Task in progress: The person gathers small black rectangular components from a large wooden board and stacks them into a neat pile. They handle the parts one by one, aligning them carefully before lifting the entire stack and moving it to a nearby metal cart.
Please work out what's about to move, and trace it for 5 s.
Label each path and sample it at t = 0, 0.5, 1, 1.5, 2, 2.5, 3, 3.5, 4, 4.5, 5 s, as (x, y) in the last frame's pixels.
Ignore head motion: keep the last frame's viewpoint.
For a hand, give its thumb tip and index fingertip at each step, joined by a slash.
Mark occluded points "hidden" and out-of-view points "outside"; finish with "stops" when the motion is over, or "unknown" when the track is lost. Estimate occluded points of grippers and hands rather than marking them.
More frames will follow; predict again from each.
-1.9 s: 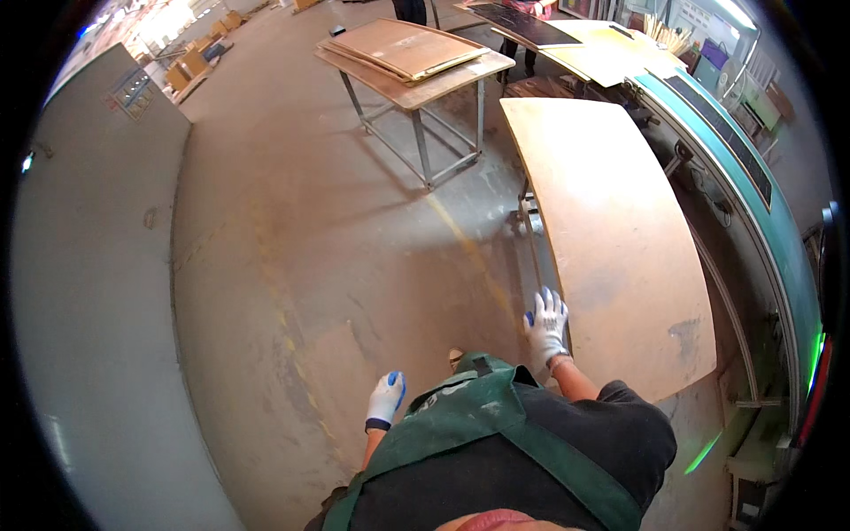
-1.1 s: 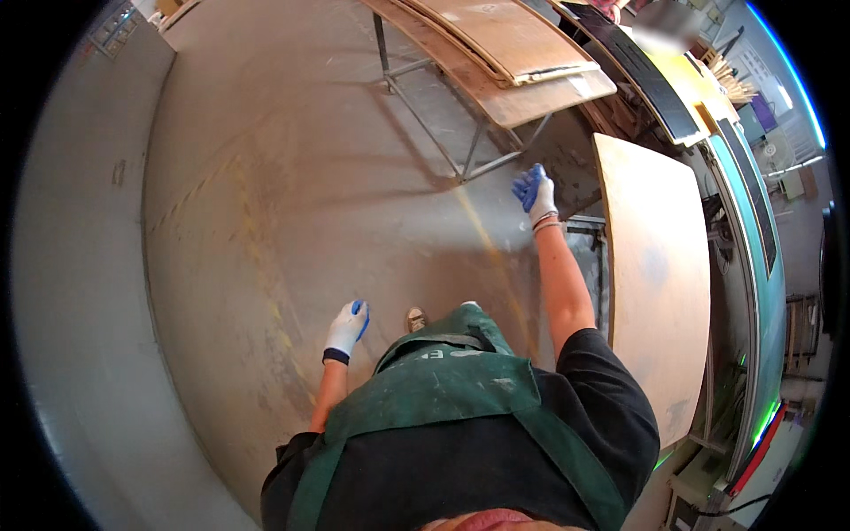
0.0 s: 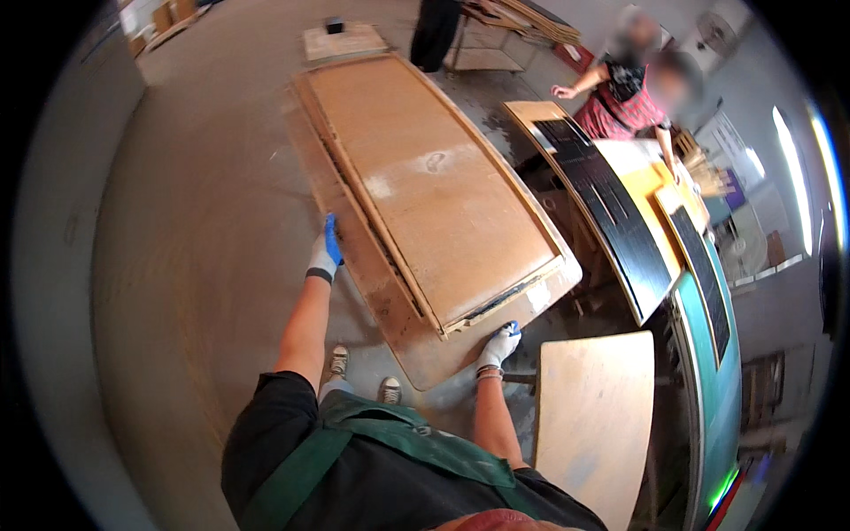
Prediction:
wheeled cart with empty wooden trays: (425, 199) (401, 201) (371, 199) (331, 156) (296, 133) (275, 131) (254, 130) (251, 139) (251, 129) stops
wheeled cart with pale plywood top: (595, 425) (595, 425) (595, 425) (595, 425) (595, 425) (584, 439) (587, 431) (554, 418) (534, 371) (517, 323) (502, 292)
left hand: (330, 213)/(338, 225) (320, 226)/(334, 229) (299, 232)/(316, 232) (266, 217)/(281, 218) (267, 207)/(286, 210) (261, 203)/(267, 207) (257, 214)/(257, 220) (269, 233)/(262, 221) (312, 250)/(308, 252) (443, 214)/(434, 214) (423, 171)/(412, 174)
right hand: (513, 322)/(508, 323) (516, 315)/(508, 321) (507, 290)/(497, 292) (434, 233)/(429, 245) (417, 231)/(409, 231) (551, 382)/(540, 378) (551, 386)/(549, 383) (485, 391)/(482, 384) (444, 321)/(434, 314) (493, 359)/(509, 367) (475, 332)/(495, 342)

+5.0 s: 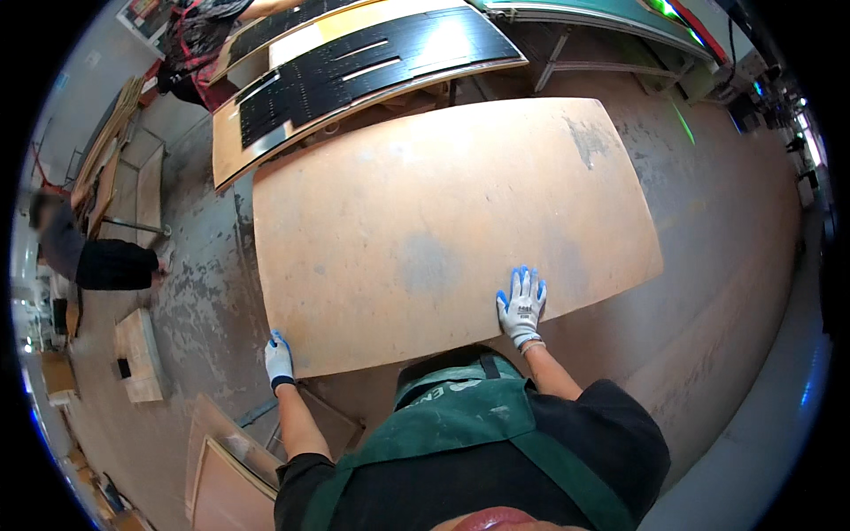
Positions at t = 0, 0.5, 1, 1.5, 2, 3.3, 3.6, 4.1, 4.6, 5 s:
wheeled cart with pale plywood top: (445, 232) (431, 231) (417, 222) (413, 229) (413, 229) (413, 229) (381, 116) (385, 107) (378, 89) (369, 77)
wooden tray of black strips: (359, 77) (359, 77) (359, 77) (358, 79) (354, 84) (321, 73) (335, 74) stops
left hand: (274, 329)/(278, 337) (264, 325)/(270, 333) (268, 336)/(265, 340) (279, 376)/(275, 379) (200, 237)/(205, 244) (214, 213)/(226, 225) (226, 211)/(234, 226) (234, 217)/(240, 224) (235, 224)/(242, 230) (236, 224)/(243, 229)
right hand: (500, 295)/(518, 270) (485, 296)/(505, 272) (432, 97)/(425, 106) (409, 86)/(403, 91) (401, 111)/(407, 114) (413, 106)/(411, 123) (439, 128)/(438, 140) stops

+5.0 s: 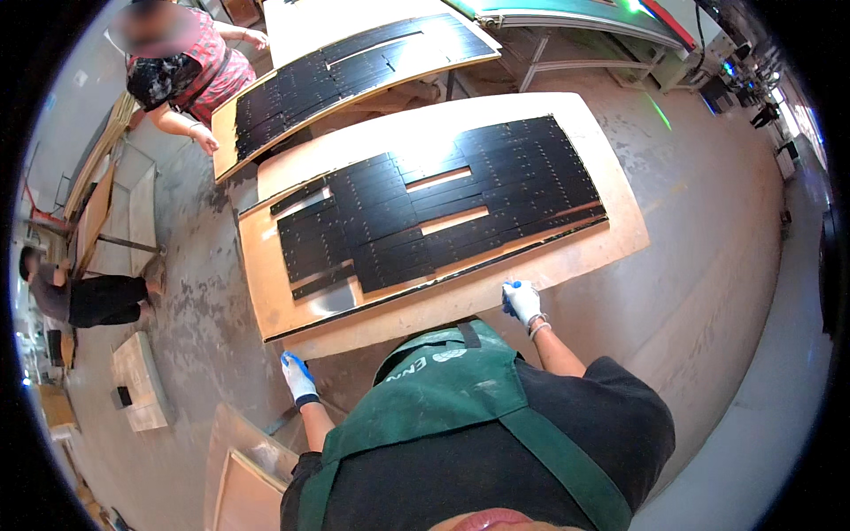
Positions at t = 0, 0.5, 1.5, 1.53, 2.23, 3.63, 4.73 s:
wheeled cart with pale plywood top: (445, 223) (440, 220) (406, 157) stops
wooden tray of black strips: (352, 77) (352, 77) (326, 83) (325, 82) (356, 128) (409, 137) (376, 152)
stack of black strips: hidden hidden (260, 130) (260, 130) (305, 231) (303, 220) (305, 194)
stack of black strips: hidden hidden (308, 104) (308, 104) (364, 176) (376, 192) (371, 155)
left hand: (283, 354)/(286, 350) (286, 354)/(290, 351) (344, 418)/(343, 423) (344, 419)/(344, 424) (229, 300)/(244, 297) (234, 233)/(238, 249) (316, 225)/(290, 198)
right hand: (502, 284)/(504, 298) (501, 282)/(502, 295) (348, 90)/(343, 100) (349, 90)/(344, 100) (424, 144)/(418, 147) (504, 170)/(498, 170) (385, 202)/(372, 169)

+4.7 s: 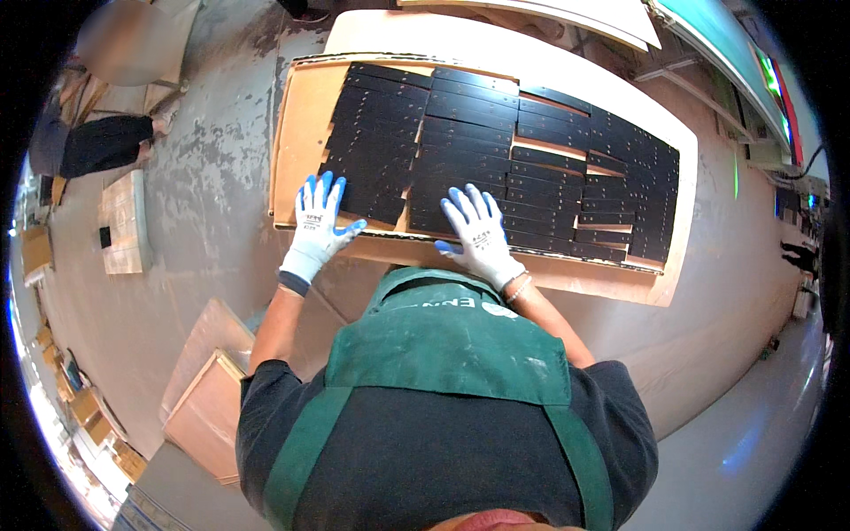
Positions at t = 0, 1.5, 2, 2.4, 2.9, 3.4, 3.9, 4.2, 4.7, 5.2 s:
left hand: (361, 221)/(342, 177) (383, 184)/(407, 183) (442, 223)/(462, 221) (448, 242)/(461, 240) (441, 255)/(456, 258) (430, 260)/(442, 253) (430, 252)/(440, 255) (443, 264)/(466, 262) (459, 251)/(455, 250) (373, 243)/(377, 249)
right hand: (442, 244)/(449, 200) (392, 196)/(400, 148) (446, 223)/(460, 184) (461, 251)/(447, 260) (458, 256)/(434, 254) (472, 237)/(436, 232) (475, 239)/(434, 244) (480, 251)/(440, 255) (458, 279)/(430, 264) (497, 281)/(468, 270)

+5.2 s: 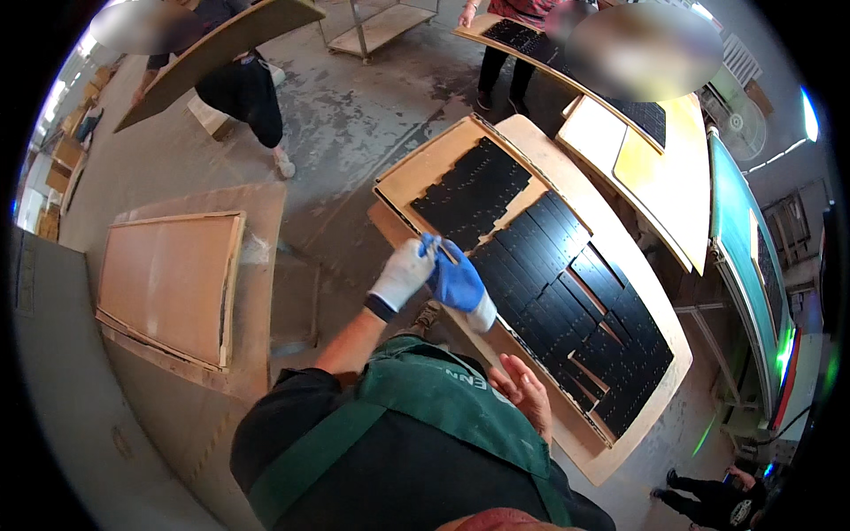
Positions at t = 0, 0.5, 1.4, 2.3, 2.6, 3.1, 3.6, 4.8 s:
stack of black strips: (462, 202) (462, 202) (462, 202) (462, 202) (462, 202) (449, 226) (479, 203) (487, 186)
left hand: (443, 248)/(435, 259) (470, 338)/(478, 317) (435, 341)/(446, 322) (424, 244)/(424, 224) (420, 219)/(424, 185) (420, 216)/(426, 192) (410, 190)/(414, 183) (419, 185)/(422, 185)
right hand: (510, 335)/(489, 319) (502, 341)/(513, 324) (421, 362)/(427, 363) (463, 312)/(471, 294) (449, 254)/(474, 220) (447, 254)/(467, 222) (477, 228)/(494, 198) (486, 209)/(509, 179)

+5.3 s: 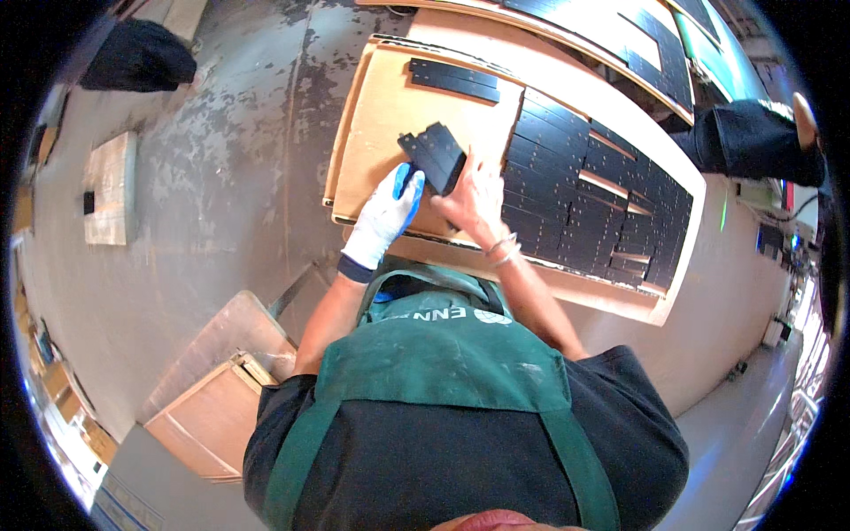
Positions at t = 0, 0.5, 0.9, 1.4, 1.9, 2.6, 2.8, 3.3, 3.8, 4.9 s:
stack of black strips: (436, 162) (431, 201) (420, 209) (419, 207) (417, 207) (417, 208) (419, 208) (419, 207) (419, 208) (397, 227)
stack of black strips: (542, 192) (542, 192) (542, 192) (523, 212) (517, 218) (513, 222) (528, 185) (522, 191) (533, 144) (427, 206)
left hand: (419, 190)/(414, 169) (413, 201)/(407, 189) (406, 195)/(392, 179) (400, 194)/(384, 178) (397, 193)/(382, 178) (395, 194)/(379, 180) (399, 191)/(384, 179) (397, 191)/(382, 178) (396, 192)/(381, 181) (372, 215)/(373, 195)
right hand: (440, 197)/(478, 148) (417, 232)/(450, 209) (483, 250)/(498, 208) (506, 244)/(519, 207) (505, 242)/(515, 204) (512, 239)/(517, 201) (528, 206)/(539, 167) (521, 215)/(528, 174) (538, 168)/(548, 126) (436, 213)/(389, 216)

